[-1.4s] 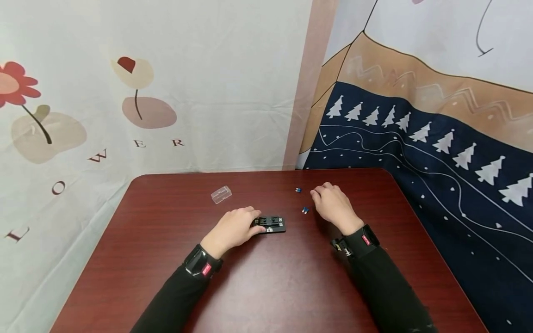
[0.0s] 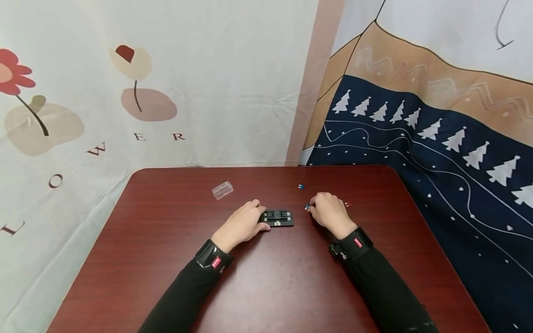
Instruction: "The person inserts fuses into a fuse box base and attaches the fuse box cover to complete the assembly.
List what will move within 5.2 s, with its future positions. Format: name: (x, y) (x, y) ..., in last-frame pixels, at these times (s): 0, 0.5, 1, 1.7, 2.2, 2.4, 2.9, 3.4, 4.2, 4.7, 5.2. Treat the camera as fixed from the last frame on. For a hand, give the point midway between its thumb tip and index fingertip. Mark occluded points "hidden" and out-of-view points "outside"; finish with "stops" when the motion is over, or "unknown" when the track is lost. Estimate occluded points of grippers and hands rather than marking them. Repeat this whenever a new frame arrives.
blue blade fuse: (308, 207) (309, 204) (289, 198) (271, 210) stops
right hand: (311, 208) (313, 206) (293, 201) (274, 211) stops

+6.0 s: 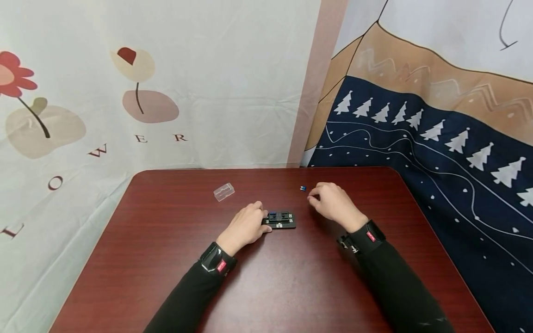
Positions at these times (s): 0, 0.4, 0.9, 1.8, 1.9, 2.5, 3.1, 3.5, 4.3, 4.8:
red blade fuse: (325, 206) (325, 206) (325, 206) (320, 201) (316, 201) (292, 206) (283, 211) stops
right hand: (311, 198) (330, 198) (328, 203) (322, 201) (319, 202) (295, 208) (286, 212) stops

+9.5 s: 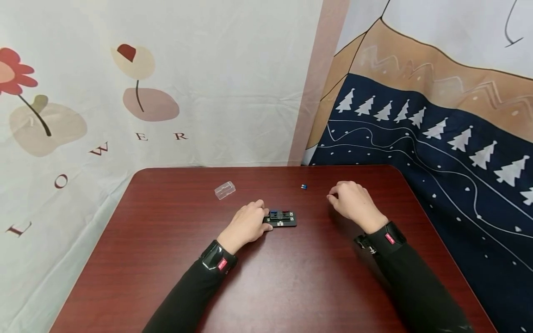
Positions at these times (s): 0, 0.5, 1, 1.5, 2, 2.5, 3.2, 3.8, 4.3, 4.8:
red blade fuse: (351, 204) (351, 204) (350, 204) (348, 205) (341, 202) (315, 201) (277, 210) hidden hidden hidden
right hand: (331, 197) (351, 197) (354, 202) (353, 206) (344, 201) (318, 201) (281, 212) (276, 216) stops

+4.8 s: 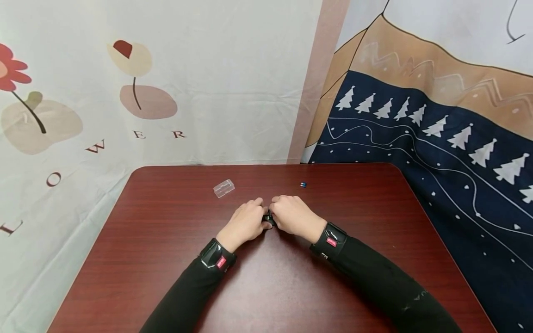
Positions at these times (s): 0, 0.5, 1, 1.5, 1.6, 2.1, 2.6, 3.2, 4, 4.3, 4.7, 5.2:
blue blade fuse: (303, 184) (303, 184) (303, 184) (303, 184) (303, 184) (303, 184) (303, 184) (303, 185) (304, 184) (304, 183) (301, 185) (292, 196)
right hand: (276, 216) (277, 216) (276, 217) (276, 219) (276, 218) (298, 190) (311, 182) (307, 185) (308, 183) (306, 183) (303, 185) (294, 199)

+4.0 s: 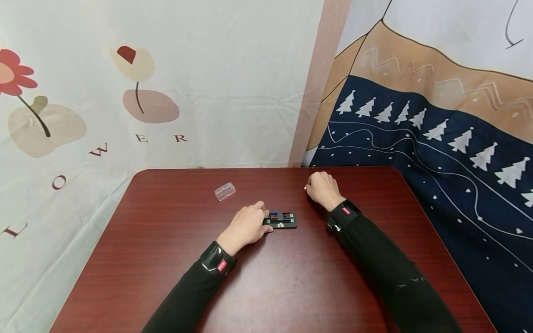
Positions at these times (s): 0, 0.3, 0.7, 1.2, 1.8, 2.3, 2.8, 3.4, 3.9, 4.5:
blue blade fuse: (306, 187) (305, 186) (302, 188) (293, 200) (288, 214) (286, 215) (286, 216) (286, 217) (285, 216) hidden
right hand: (309, 186) (307, 186) (304, 188) (295, 202) (289, 216) stops

